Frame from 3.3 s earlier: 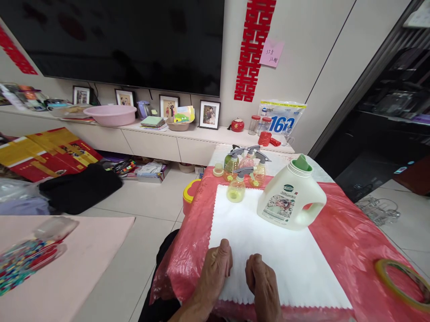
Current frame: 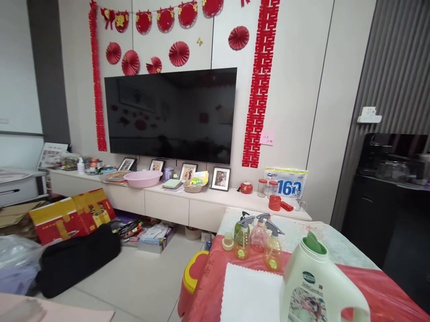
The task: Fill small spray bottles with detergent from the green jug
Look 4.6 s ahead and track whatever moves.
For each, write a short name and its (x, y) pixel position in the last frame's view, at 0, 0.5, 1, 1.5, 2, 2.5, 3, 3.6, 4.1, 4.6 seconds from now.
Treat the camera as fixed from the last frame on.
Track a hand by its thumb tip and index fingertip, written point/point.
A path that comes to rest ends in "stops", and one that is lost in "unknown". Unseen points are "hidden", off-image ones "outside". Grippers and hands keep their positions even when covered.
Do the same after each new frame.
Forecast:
grey trigger spray head with tube: hidden outside outside outside outside outside outside (223, 297) (215, 260) (230, 260)

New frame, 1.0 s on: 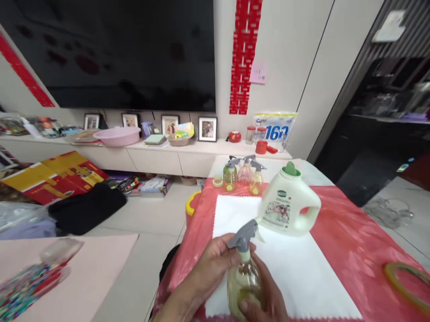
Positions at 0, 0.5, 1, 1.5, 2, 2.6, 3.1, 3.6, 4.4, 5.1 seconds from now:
clear yellow spray bottle: (245, 289) (245, 285) (245, 282) (249, 278) (245, 284) (247, 278) (283, 273) (275, 260) (247, 246) (238, 234)
grey trigger spray head with tube: (245, 238) (240, 236) (238, 239) (234, 236) (228, 232) (211, 216) (205, 194) (219, 194) stops
left hand: (247, 256)/(250, 249) (249, 256)/(242, 242) (238, 259)/(246, 245) (247, 254)/(242, 239) (237, 250)/(238, 236) (221, 225)/(219, 217) (212, 195)/(209, 194) (231, 201)/(228, 202) (254, 255)/(249, 223) (248, 248)/(235, 220)
right hand: (250, 298)/(248, 252) (239, 294)/(249, 252) (238, 295)/(250, 249) (239, 283)/(256, 252) (263, 300)/(246, 257) (246, 298)/(253, 255) (277, 281)/(289, 253) (289, 274)/(278, 247) (255, 266)/(261, 241) (309, 210)/(313, 206)

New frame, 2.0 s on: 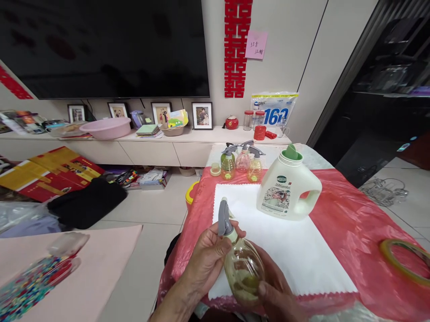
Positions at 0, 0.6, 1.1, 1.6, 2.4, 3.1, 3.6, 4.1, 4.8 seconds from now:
clear yellow spray bottle: (244, 271) (246, 262) (282, 256) (274, 244) (246, 232) (237, 221) stops
grey trigger spray head with tube: (225, 221) (207, 206) (201, 184) (217, 182) stops
pale green detergent jug: (288, 188) (288, 188) (288, 188) (288, 188) (288, 188) (288, 188) (285, 192) (294, 209) (312, 237)
left hand: (235, 240)/(236, 225) (217, 216)/(215, 206) (209, 184)/(205, 183) (229, 189)/(226, 190) (253, 242)/(247, 210) (247, 234)/(234, 207) stops
right hand: (262, 285)/(245, 243) (246, 279)/(252, 241) (276, 264)/(288, 237) (288, 257)/(277, 231) (255, 250)/(260, 227) (309, 194)/(312, 190) (305, 191)/(310, 197) (327, 213)/(331, 210) (361, 230)/(354, 221)

